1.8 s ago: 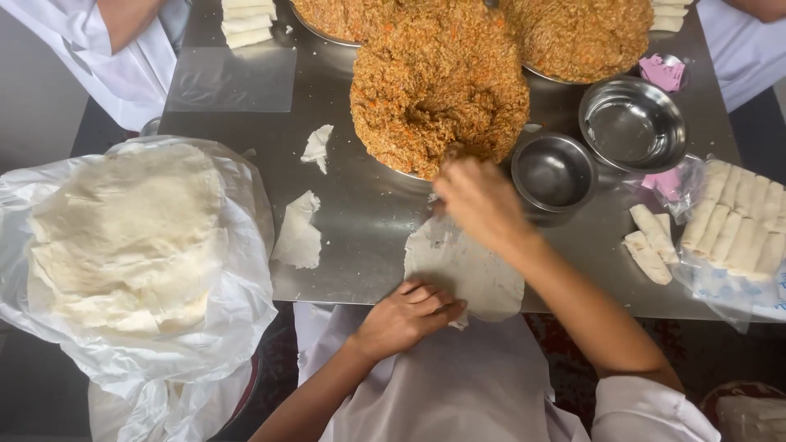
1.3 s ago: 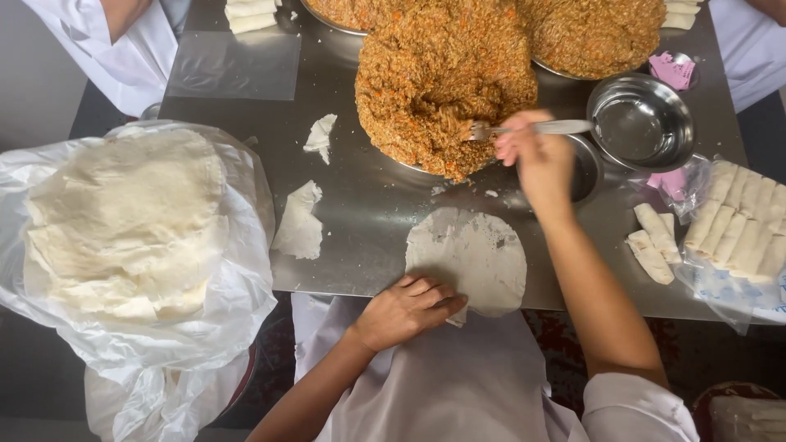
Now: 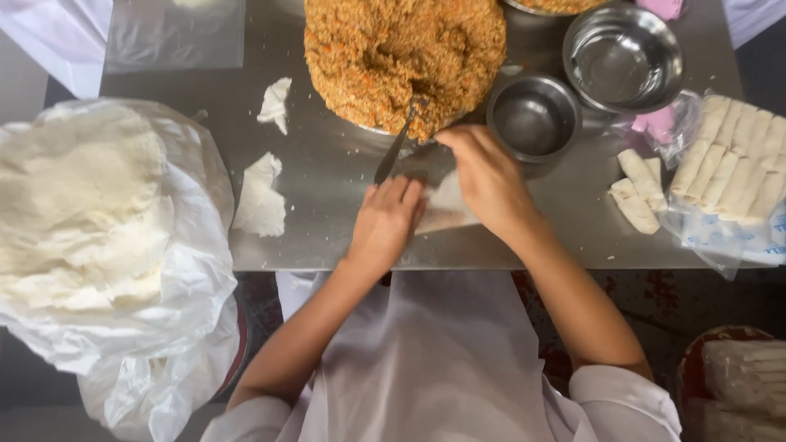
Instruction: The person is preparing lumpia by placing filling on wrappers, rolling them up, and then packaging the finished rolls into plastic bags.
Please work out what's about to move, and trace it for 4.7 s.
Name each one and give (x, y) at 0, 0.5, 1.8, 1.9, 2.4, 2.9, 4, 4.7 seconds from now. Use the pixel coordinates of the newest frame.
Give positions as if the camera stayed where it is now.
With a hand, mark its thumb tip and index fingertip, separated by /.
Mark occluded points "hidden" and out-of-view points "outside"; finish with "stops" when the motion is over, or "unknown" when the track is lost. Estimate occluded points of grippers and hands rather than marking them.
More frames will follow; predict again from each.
thin lumpia wrapper / roll: (442, 204) (439, 215) (440, 203) (441, 206) (438, 207) (446, 208) (437, 193) (440, 177)
left hand: (422, 200)/(417, 196) (425, 258)/(443, 245) (446, 241)/(448, 218) (438, 236)/(448, 223) (443, 237)/(446, 228) (436, 217)/(450, 214) (424, 190)/(424, 197) (421, 180)/(427, 178)
right hand: (457, 148)/(434, 137) (477, 264)/(458, 242) (461, 216)/(462, 187) (492, 171)/(509, 138) (442, 190)/(433, 150) (464, 216)/(449, 216) (455, 199)/(448, 189) (458, 185)/(447, 171)

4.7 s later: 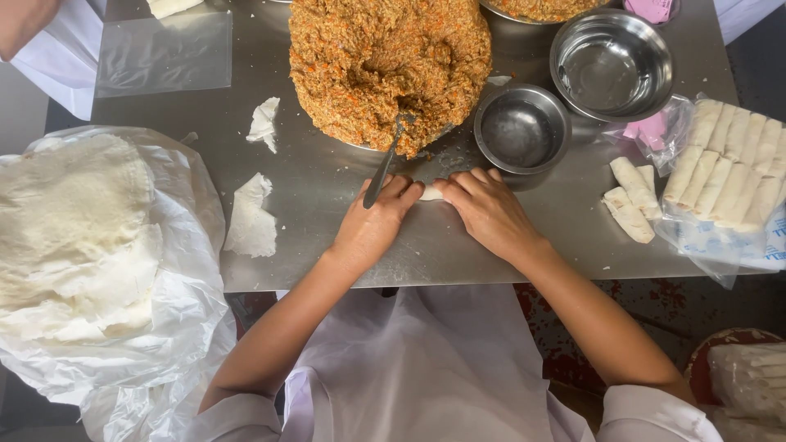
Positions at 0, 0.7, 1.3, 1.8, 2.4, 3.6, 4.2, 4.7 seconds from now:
thin lumpia wrapper / roll: (430, 193) (451, 218) (420, 258) (372, 260) (265, 270) (319, 237) (328, 246) (397, 282)
small clear pack of lumpia: (729, 163) (729, 163) (736, 160) (553, 194) (344, 234) stops
left hand: (410, 196)/(416, 195) (442, 225)/(434, 197) (414, 245)/(443, 246) (374, 271)/(388, 260) (277, 275)/(274, 255) (332, 242)/(323, 219) (339, 256)/(333, 218) (392, 299)/(387, 269)
right hand: (448, 200)/(436, 187) (449, 235)/(452, 192) (774, 214)/(739, 193) unknown

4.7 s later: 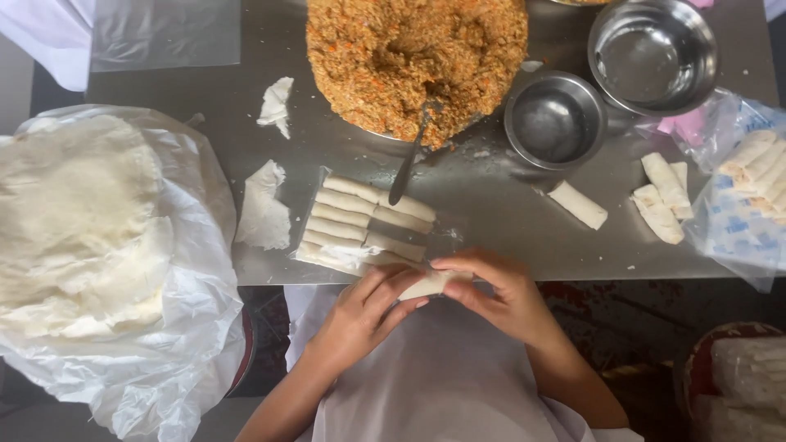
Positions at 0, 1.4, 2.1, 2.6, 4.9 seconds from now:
small clear pack of lumpia: (371, 228) (366, 223) (370, 226) (363, 234) outside
left hand: (424, 301)/(421, 271) (301, 256)/(306, 231) (300, 257)/(307, 233) (421, 243)/(422, 212) unknown
right hand: (448, 289)/(437, 268) (433, 239)/(434, 233) (448, 253)/(427, 236) (452, 263)/(437, 229) outside

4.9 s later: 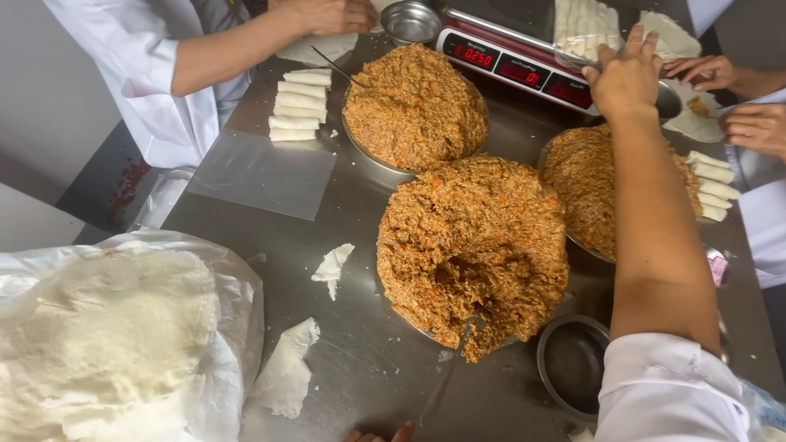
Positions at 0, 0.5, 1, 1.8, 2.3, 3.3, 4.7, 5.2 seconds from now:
small clear pack of lumpia: (587, 29) (599, 31) outside outside stops
right hand: (586, 68)/(603, 46) (629, 45)/(618, 27) outside outside/(740, 437) (757, 430)/(764, 435) (734, 434)/(717, 415) outside outside

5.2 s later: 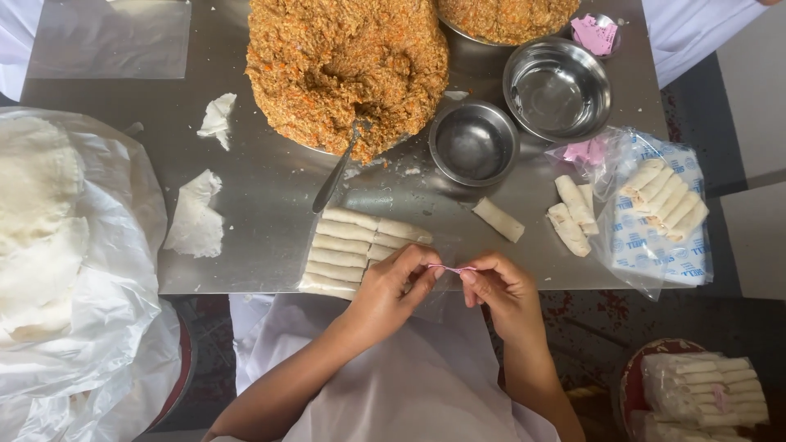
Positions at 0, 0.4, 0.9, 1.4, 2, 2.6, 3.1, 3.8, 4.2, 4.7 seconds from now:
small clear pack of lumpia: (371, 255) (371, 255) (369, 260) (373, 259) (465, 311) outside (677, 216) (685, 210) hidden hidden
pink paper label: (452, 269) (468, 286) (468, 271) (389, 248) (500, 305) outside (675, 227) hidden hidden hidden
loose clear bag of lumpia: (662, 201) (662, 201) (662, 201) (662, 201) (662, 201) (679, 202) (695, 224) (720, 262) (643, 259) (643, 259)
left hand: (439, 273)/(439, 269) (454, 287)/(456, 287) (420, 281)/(441, 286) (400, 286)/(391, 278) (512, 197)/(520, 180) (672, 222)/(675, 230) unknown
right hand: (464, 272)/(463, 271) (474, 298)/(468, 294) (490, 297)/(474, 273) (466, 254)/(401, 260) (535, 313)/(493, 302) outside (706, 268)/(713, 244) (776, 288)/(744, 260) unknown

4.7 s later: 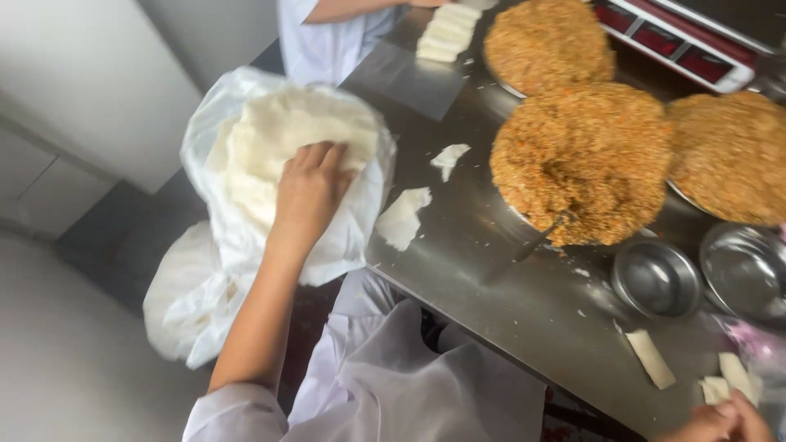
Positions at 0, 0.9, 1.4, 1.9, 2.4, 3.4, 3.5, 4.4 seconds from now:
metal fork: (540, 238) (540, 238) (540, 238) (540, 238) (540, 238) (621, 215) (680, 224) (605, 344)
thin lumpia wrapper / roll: (298, 141) (329, 149) (530, 318) (521, 305) stops
left hand: (354, 174)/(343, 147) (322, 126)/(331, 131) (502, 293)/(506, 288) (492, 359)/(524, 348) (488, 338)/(509, 329) (475, 325)/(490, 333) (475, 324)/(489, 334) (475, 339)/(474, 336)
right hand: (736, 408)/(742, 397) (628, 364)/(628, 353) (558, 324)/(574, 307) (624, 290)/(648, 274) (513, 306)/(526, 262) (626, 217)/(612, 215) (690, 220)/(664, 226) (602, 333)/(587, 334)

